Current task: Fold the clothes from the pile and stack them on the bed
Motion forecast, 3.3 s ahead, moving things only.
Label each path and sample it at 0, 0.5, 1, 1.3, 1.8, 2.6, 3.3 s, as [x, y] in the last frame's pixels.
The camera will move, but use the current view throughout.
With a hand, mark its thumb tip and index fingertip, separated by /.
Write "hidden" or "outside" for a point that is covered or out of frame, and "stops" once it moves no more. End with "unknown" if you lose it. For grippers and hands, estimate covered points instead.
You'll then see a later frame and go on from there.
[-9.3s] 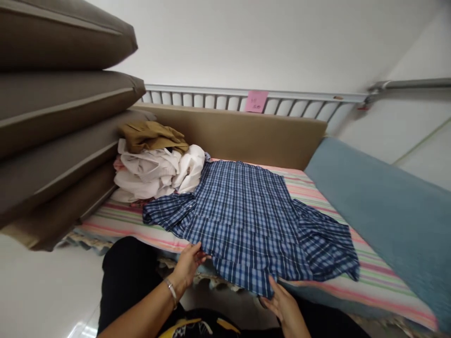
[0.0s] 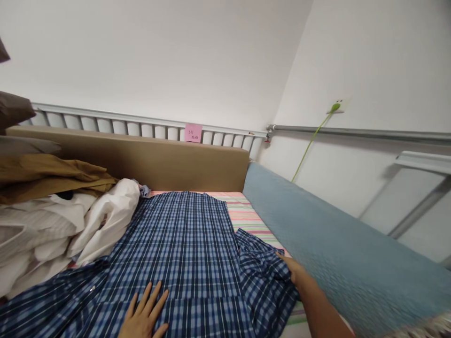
blue plaid shirt: [183, 268] [182, 269] [182, 268] [179, 276] [179, 286] [160, 283] [156, 287]
left hand: [164, 319]/[169, 291] [165, 320]/[171, 291] [164, 318]/[171, 290] [189, 276]/[193, 243] [202, 247]/[205, 245] [130, 252]/[131, 249] outside/[171, 314]
right hand: [276, 247]/[271, 251] [279, 234]/[278, 239] [239, 250]/[235, 243] [270, 329]/[264, 292] [279, 312]/[269, 303] [184, 327]/[180, 331] outside/[227, 328]

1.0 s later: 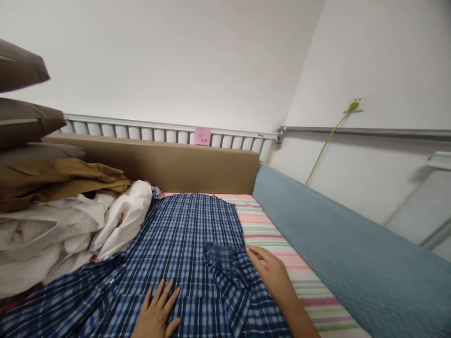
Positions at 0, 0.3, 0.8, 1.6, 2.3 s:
blue plaid shirt: [192, 268] [188, 276] [188, 285] [171, 281] [167, 285]
left hand: [175, 316]/[181, 290] [198, 277]/[202, 244] [211, 248]/[213, 247] [143, 250]/[144, 248] outside/[182, 312]
right hand: [249, 252]/[244, 245] [281, 335]/[275, 297] [291, 319]/[281, 309] [195, 325]/[190, 329] outside/[237, 330]

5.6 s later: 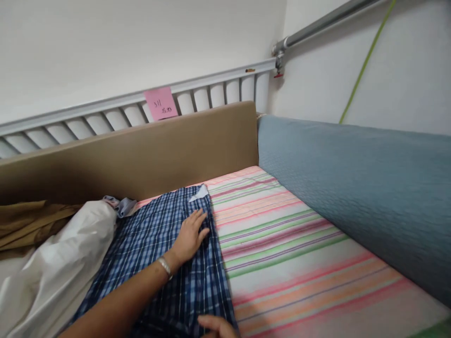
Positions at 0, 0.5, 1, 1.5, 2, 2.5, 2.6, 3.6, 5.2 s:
blue plaid shirt: [166, 268] [173, 271] [159, 268] outside outside outside outside outside [179, 308]
left hand: [207, 226]/[208, 213] [189, 199]/[187, 197] [223, 220]/[218, 208] [74, 315]/[85, 296] outside outside outside [128, 198]/[123, 195] [202, 204]/[204, 190]

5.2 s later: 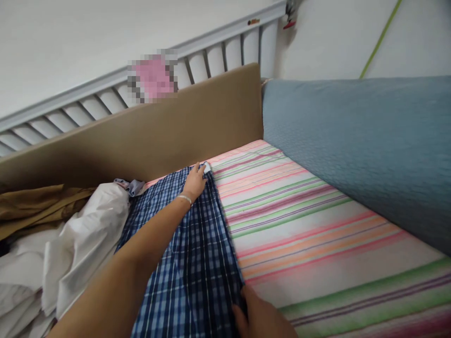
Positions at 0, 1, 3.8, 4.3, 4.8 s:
blue plaid shirt: [187, 263] [156, 320] [183, 251] [129, 325] outside
left hand: [204, 180]/[205, 167] outside unknown
right hand: [238, 305]/[235, 303] outside/[215, 314] [159, 190]/[165, 186] [107, 305]/[117, 276] outside

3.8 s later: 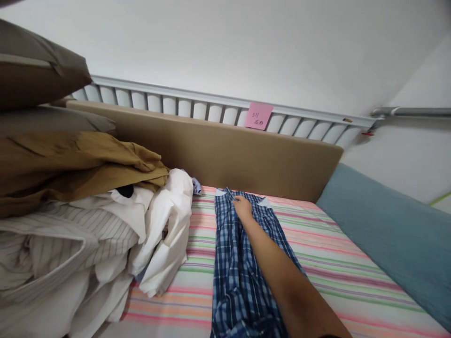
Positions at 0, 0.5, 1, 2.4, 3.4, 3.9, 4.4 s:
blue plaid shirt: [243, 272] [262, 330] outside outside outside outside outside
right hand: [233, 200]/[235, 199] [228, 295]/[220, 268] outside [449, 322]/[394, 287] unknown

